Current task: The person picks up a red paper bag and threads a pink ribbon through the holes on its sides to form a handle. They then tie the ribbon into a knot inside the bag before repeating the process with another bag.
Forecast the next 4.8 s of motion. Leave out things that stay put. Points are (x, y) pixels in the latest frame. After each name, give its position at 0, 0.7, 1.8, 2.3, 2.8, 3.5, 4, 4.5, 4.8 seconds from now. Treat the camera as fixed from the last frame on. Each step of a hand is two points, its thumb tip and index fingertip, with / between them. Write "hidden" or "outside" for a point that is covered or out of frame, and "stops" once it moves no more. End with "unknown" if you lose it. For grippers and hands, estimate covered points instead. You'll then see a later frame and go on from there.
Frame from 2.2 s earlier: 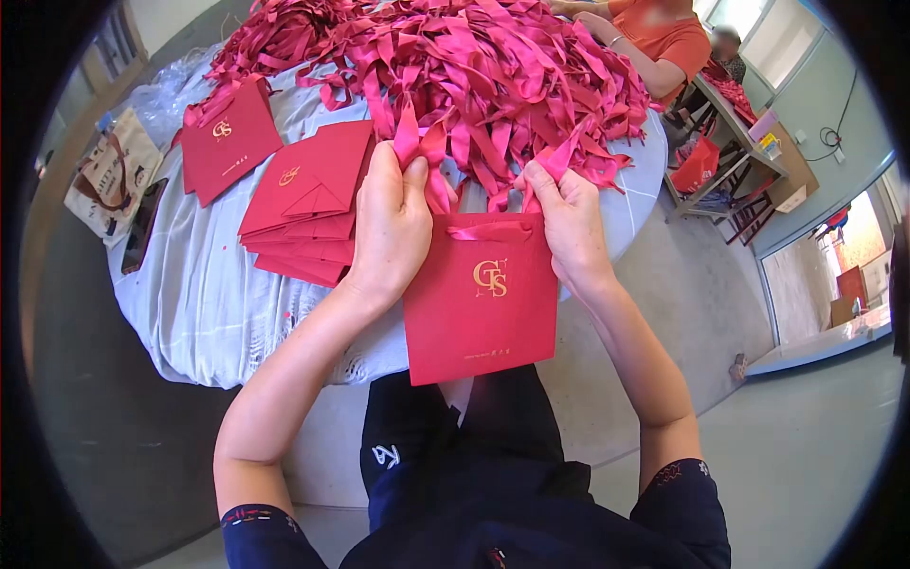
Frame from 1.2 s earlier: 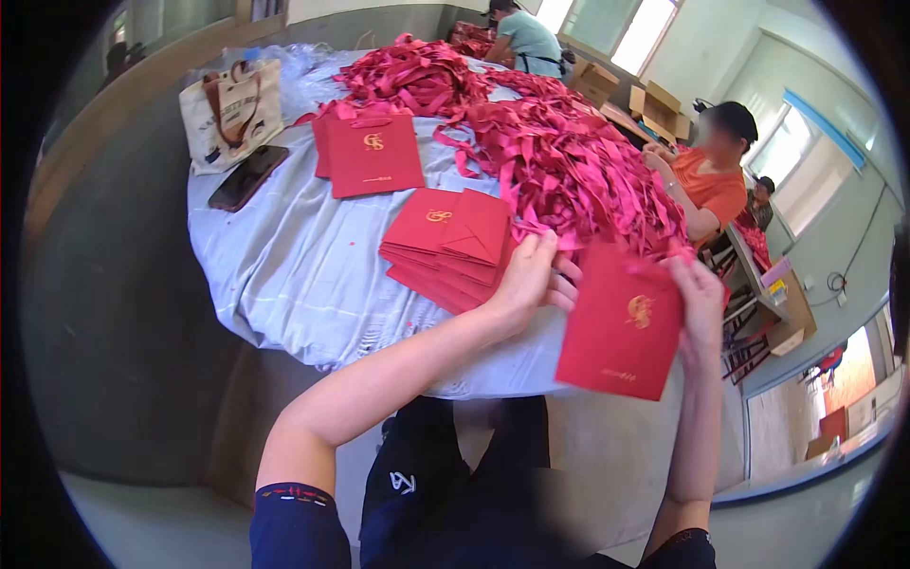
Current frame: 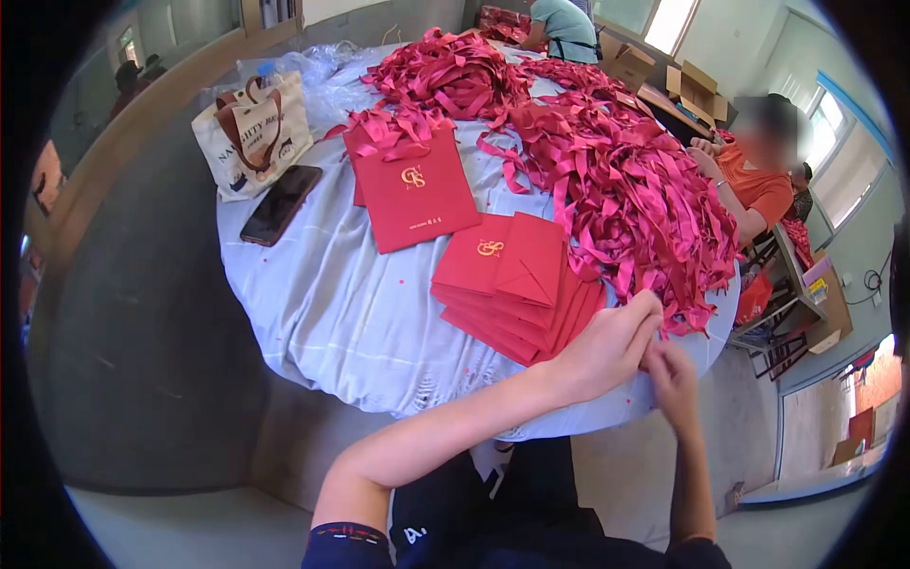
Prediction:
red paper bag with ribbon handles: (415, 192) (421, 152) (416, 170) stops
folded red paper bag with gold logo: (502, 256) (502, 256) (519, 305) (519, 307) (557, 347) (605, 366) (605, 367) (601, 360) (595, 368)
pink ribbon: hidden hidden hidden hidden (679, 360) (694, 381) (702, 394) (704, 416) (679, 417)
left hand: (652, 319)/(651, 319) (397, 196)/(425, 152) (508, 306)/(511, 256) (512, 305)/(520, 257) (545, 328)/(557, 297) (574, 390)/(619, 363) (581, 381)/(613, 356) (585, 358)/(604, 343) (574, 353)/(593, 335)
right hand: (652, 355)/(645, 354) (653, 366)/(650, 363) (645, 365)/(643, 361) (615, 340)/(624, 331) (684, 342)/(680, 334) (730, 356)/(726, 332) (731, 375)/(733, 353) (733, 390)/(733, 358) (739, 382)/(724, 385)

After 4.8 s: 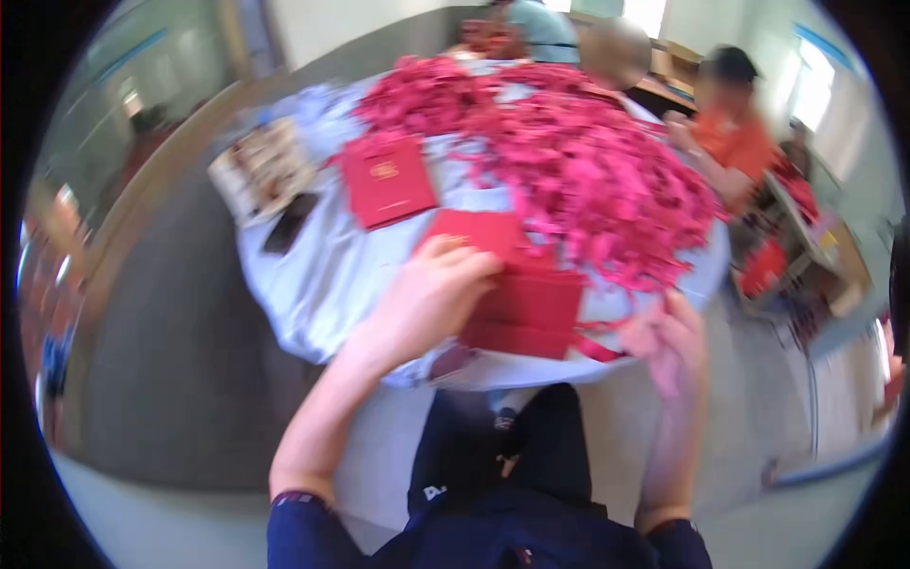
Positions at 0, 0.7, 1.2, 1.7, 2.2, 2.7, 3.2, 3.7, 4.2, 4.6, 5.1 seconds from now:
folded red paper bag with gold logo: (520, 309) (528, 305) (537, 314) (554, 317) (559, 308) (575, 303) (590, 307) (584, 313) (577, 339) (586, 336) (589, 341)
pink ribbon: (604, 346) (569, 351) (577, 322) (566, 324) (558, 329) (560, 350) (564, 353) (568, 356) (572, 360) (577, 356) (569, 356)
left hand: (482, 288)/(490, 271) (483, 288)/(501, 261) (489, 294)/(512, 270) (499, 303)/(525, 278) (507, 302)/(530, 278) (530, 310)/(555, 291) (528, 342)/(563, 307) (549, 323)/(560, 301) (540, 334)/(567, 314) (541, 332)/(571, 316) (539, 327)/(572, 312)
right hand: (663, 307)/(651, 313) (567, 297)/(550, 290) (552, 300)/(544, 292) (542, 305)/(546, 298) (536, 307)/(546, 310) (546, 320)/(553, 319) (553, 319)/(550, 323) (560, 338)/(588, 293) (592, 278)/(595, 271) (569, 311)/(570, 308) (563, 299)/(555, 301)

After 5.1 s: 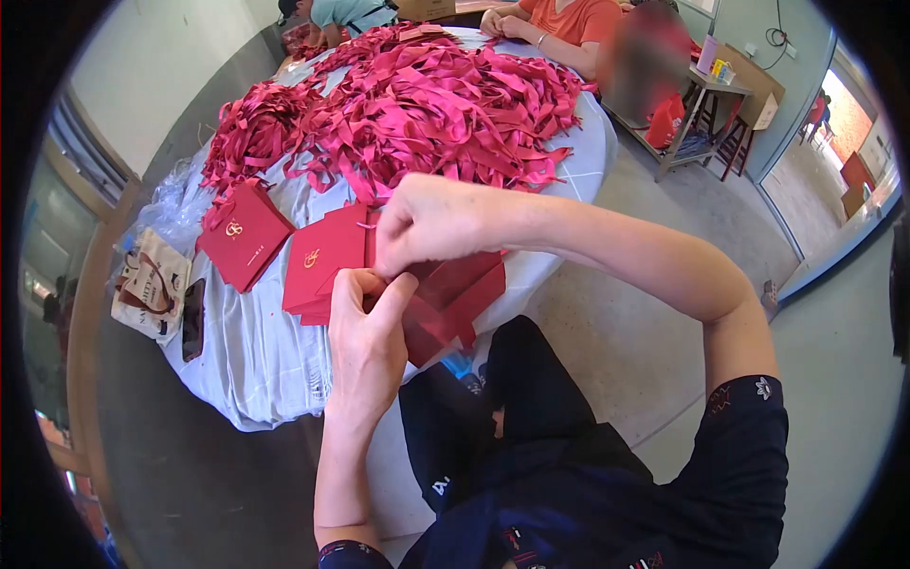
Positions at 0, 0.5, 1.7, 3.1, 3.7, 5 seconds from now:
folded red paper bag with gold logo: (451, 296) (457, 290) (422, 248) (427, 256) (427, 272) (438, 282)
pink ribbon: (438, 321) (362, 245) (430, 294) (455, 319) (459, 336) (476, 319)
left hand: (393, 309)/(410, 279) (404, 297)/(410, 281) (382, 268)/(375, 246) (391, 250)/(389, 233) (387, 261)/(388, 241) (406, 271)/(408, 251)
right hand: (396, 271)/(395, 275) (322, 186)/(320, 191) (454, 326)/(447, 318) (504, 253)/(483, 235) (447, 274)/(442, 251) (454, 273)/(459, 259)

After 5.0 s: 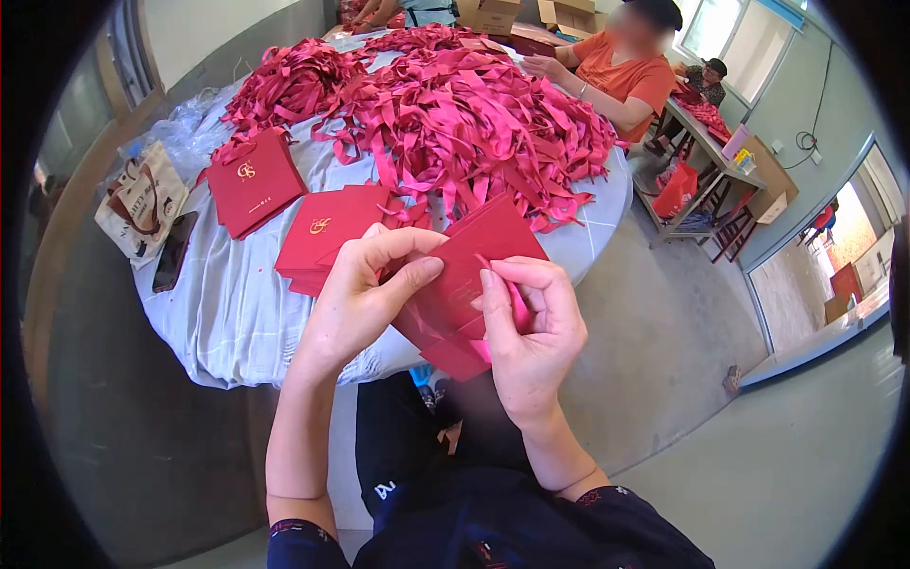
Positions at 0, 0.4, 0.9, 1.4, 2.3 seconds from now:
left hand: (439, 265)/(443, 246) (440, 270)/(446, 247) (443, 269)/(454, 253) (441, 275)/(454, 243) (449, 283)/(453, 253)

